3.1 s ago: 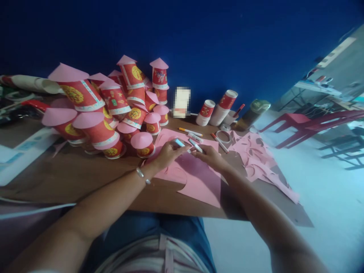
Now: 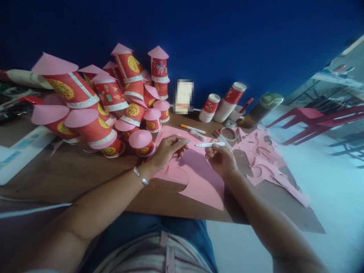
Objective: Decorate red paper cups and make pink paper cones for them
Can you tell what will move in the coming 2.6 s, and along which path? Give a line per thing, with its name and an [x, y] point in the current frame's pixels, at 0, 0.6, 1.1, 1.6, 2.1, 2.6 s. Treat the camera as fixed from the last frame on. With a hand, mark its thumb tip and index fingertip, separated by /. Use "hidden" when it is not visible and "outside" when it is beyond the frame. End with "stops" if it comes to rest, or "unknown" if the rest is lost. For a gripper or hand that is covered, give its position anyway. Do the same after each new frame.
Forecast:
white marker with light blue trim: [210, 145] [206, 145] [202, 147] [200, 148] [218, 142] [212, 148]
left hand: [187, 141]/[187, 145] [189, 142]/[187, 149] [192, 146]/[190, 146] [191, 147]/[188, 149] [183, 136]/[179, 145] [178, 131]/[178, 139]
right hand: [212, 145]/[213, 145] [209, 145]/[207, 145] [203, 148]/[203, 147] [202, 149]/[201, 146] [218, 140]/[214, 143] [207, 147]/[207, 147]

